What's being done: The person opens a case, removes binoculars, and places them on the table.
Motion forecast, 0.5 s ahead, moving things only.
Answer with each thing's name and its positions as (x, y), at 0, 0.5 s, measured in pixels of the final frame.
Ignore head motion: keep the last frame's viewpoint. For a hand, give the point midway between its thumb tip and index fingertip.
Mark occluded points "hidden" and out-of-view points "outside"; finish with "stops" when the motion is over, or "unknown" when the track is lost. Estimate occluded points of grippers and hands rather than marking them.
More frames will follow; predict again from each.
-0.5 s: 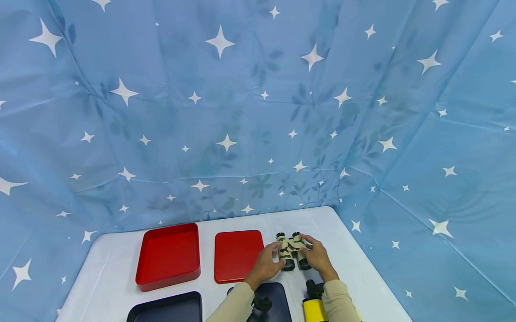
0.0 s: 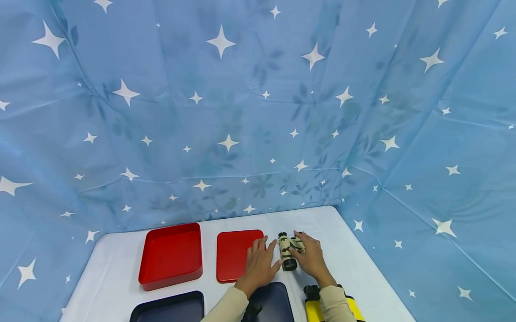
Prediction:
left hand: (283, 252) (271, 259)
right hand: (297, 242) (281, 248)

